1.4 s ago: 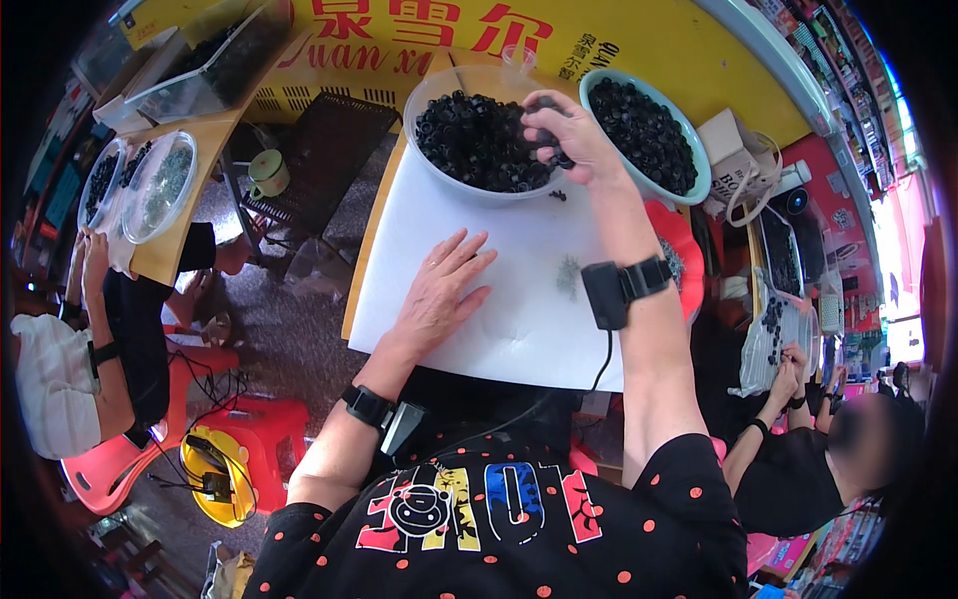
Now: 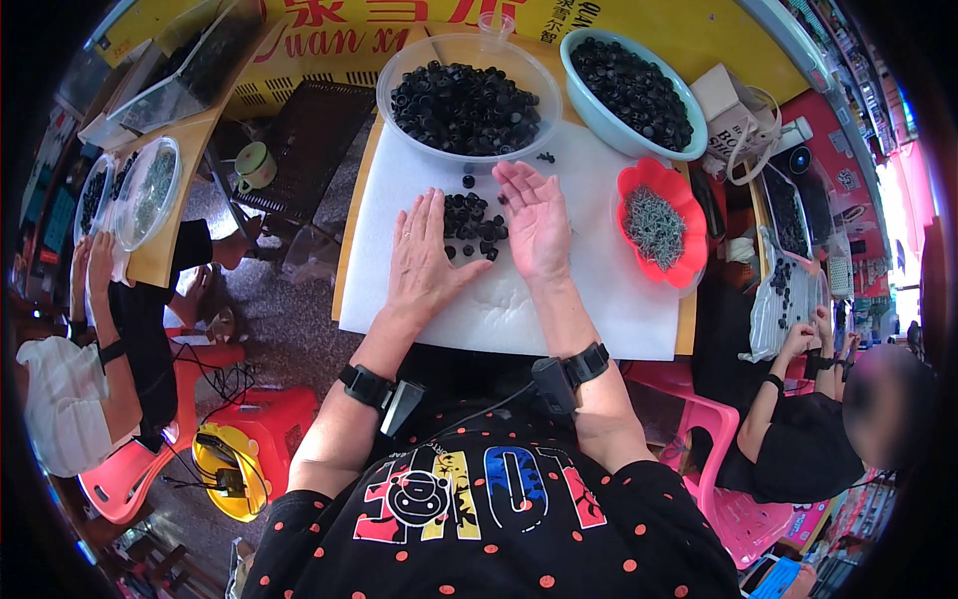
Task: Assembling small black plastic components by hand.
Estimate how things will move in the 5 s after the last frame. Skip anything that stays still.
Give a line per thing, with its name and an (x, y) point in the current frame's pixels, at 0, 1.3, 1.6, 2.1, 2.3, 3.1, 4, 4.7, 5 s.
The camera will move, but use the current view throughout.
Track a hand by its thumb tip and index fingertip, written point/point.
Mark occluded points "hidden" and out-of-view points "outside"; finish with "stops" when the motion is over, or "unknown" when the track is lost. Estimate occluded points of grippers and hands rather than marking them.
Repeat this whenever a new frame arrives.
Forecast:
small black plastic insert: hidden (623, 261) (615, 280) (614, 279) (614, 278) (615, 278) (604, 280) (565, 298) (546, 312)
tiny metal spring: hidden hidden hidden hidden hidden hidden hidden (563, 306) (544, 312)
right hand: (552, 176)/(516, 163) (634, 262)/(624, 248) (623, 285)/(614, 268) (622, 285)/(613, 268) (622, 284)/(613, 267) (624, 283)/(612, 267) (611, 287)/(602, 267) (572, 305)/(564, 283) (547, 322)/(542, 300)

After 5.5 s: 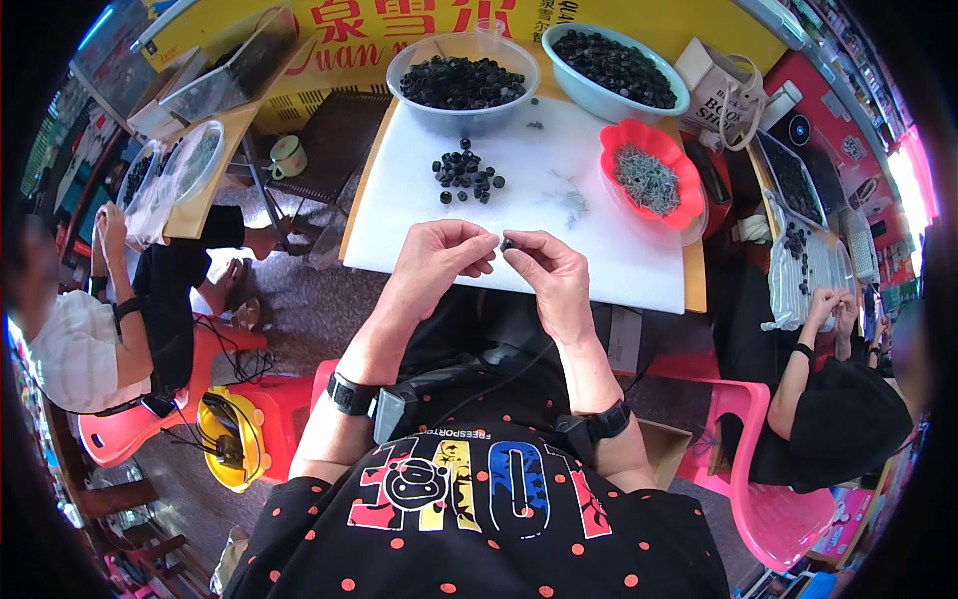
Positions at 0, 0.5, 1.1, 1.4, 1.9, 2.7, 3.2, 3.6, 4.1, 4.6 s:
black plastic cap: (446, 198) (446, 198) (440, 197) (475, 228) (497, 236) (494, 237) (497, 240) (499, 242) (501, 242) (500, 252)
left hand: (490, 234)/(492, 242) (484, 237)/(488, 238) (439, 202)/(433, 194) (468, 231)/(471, 220) (483, 235)/(493, 225) (476, 239)/(484, 229) (481, 243)/(486, 231) (483, 243)/(490, 232) (484, 241)/(494, 233) (484, 244)/(492, 240)
right hand: (508, 253)/(505, 233) (501, 249)/(499, 235) (516, 243)/(519, 223) (520, 245)/(528, 227) (522, 243)/(532, 226) (509, 252)/(513, 236) unknown

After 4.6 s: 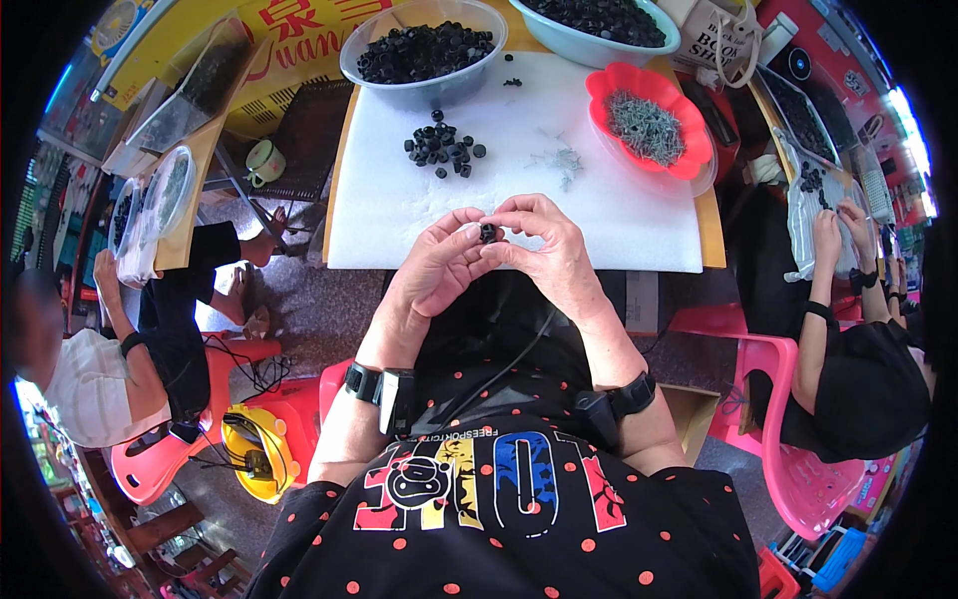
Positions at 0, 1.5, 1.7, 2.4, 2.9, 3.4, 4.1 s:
small black plastic insert: (491, 234) (499, 232) (499, 233) (502, 233) (520, 210) (503, 171) (486, 156)
black plastic cap: (488, 232) (497, 232) (498, 233) (500, 233) (518, 210) (501, 171) (485, 156)
left hand: (472, 224)/(481, 217) (479, 224)/(493, 211) (481, 225)/(496, 211) (481, 225)/(495, 219) (496, 202)/(511, 209) (484, 162)/(493, 177) (469, 155)/(482, 146)
right hand: (489, 250)/(489, 217) (493, 248)/(492, 218) (493, 247)/(493, 221) (496, 245)/(495, 222) (505, 226)/(514, 195) (499, 188)/(495, 160) (489, 170)/(485, 136)

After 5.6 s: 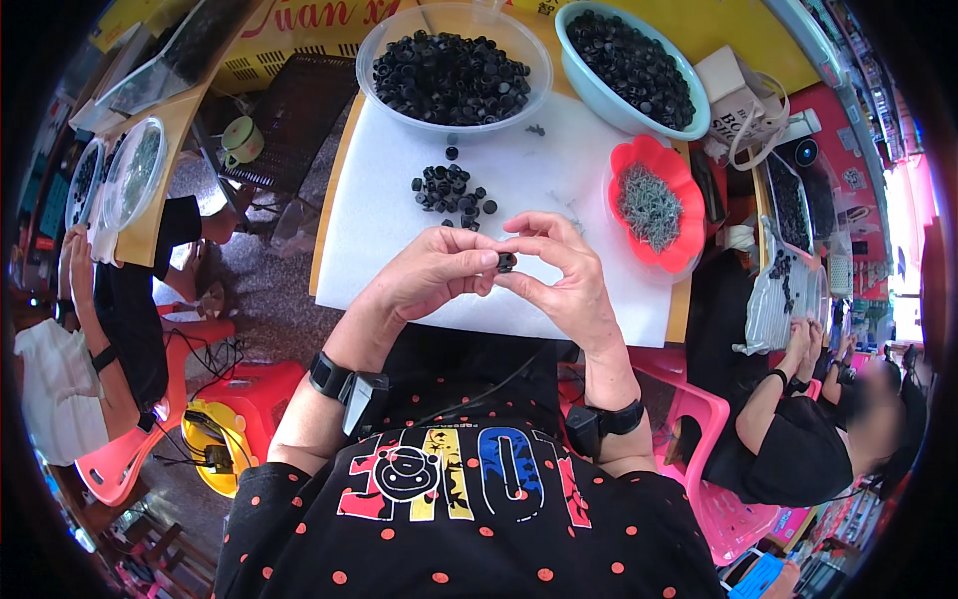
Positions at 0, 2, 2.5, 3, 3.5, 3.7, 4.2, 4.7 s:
small black plastic insert: (506, 262) (651, 251) (636, 242) (574, 226) (532, 239) (523, 236) (516, 239) (510, 242)
black plastic cap: (504, 262) (651, 251) (636, 242) (574, 226) (530, 239) (521, 236) (511, 239) (507, 242)
left hand: (491, 250)/(506, 253) (381, 196)/(395, 211) (385, 196)/(398, 209) (492, 233)/(495, 205) (518, 259)/(521, 226) (508, 254)/(512, 222) (499, 247)/(511, 219) (497, 241)/(506, 229)
right hand: (500, 278)/(500, 244) (684, 270)/(635, 250) (666, 256)/(621, 234) (609, 227)/(560, 226) (568, 234)/(522, 240) (555, 241)/(539, 223) (520, 251)/(527, 227) (515, 252)/(516, 229)

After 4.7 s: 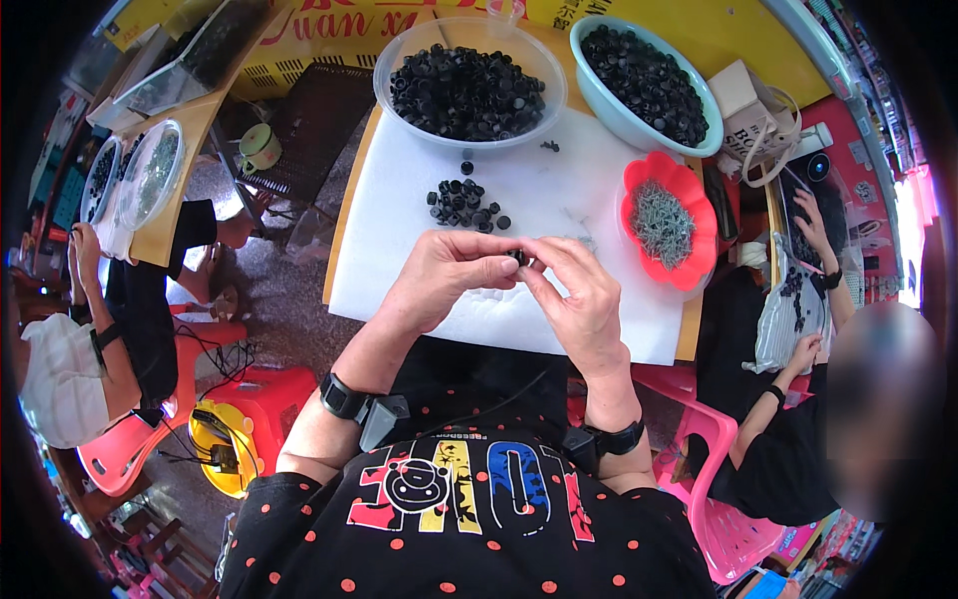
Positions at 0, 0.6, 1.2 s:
small black plastic insert: (521, 258) (511, 272) (516, 278)
black plastic cap: (518, 258) (510, 272) (515, 278)
right hand: (526, 268)/(527, 245) (509, 280)/(517, 265) (518, 282)/(529, 272)

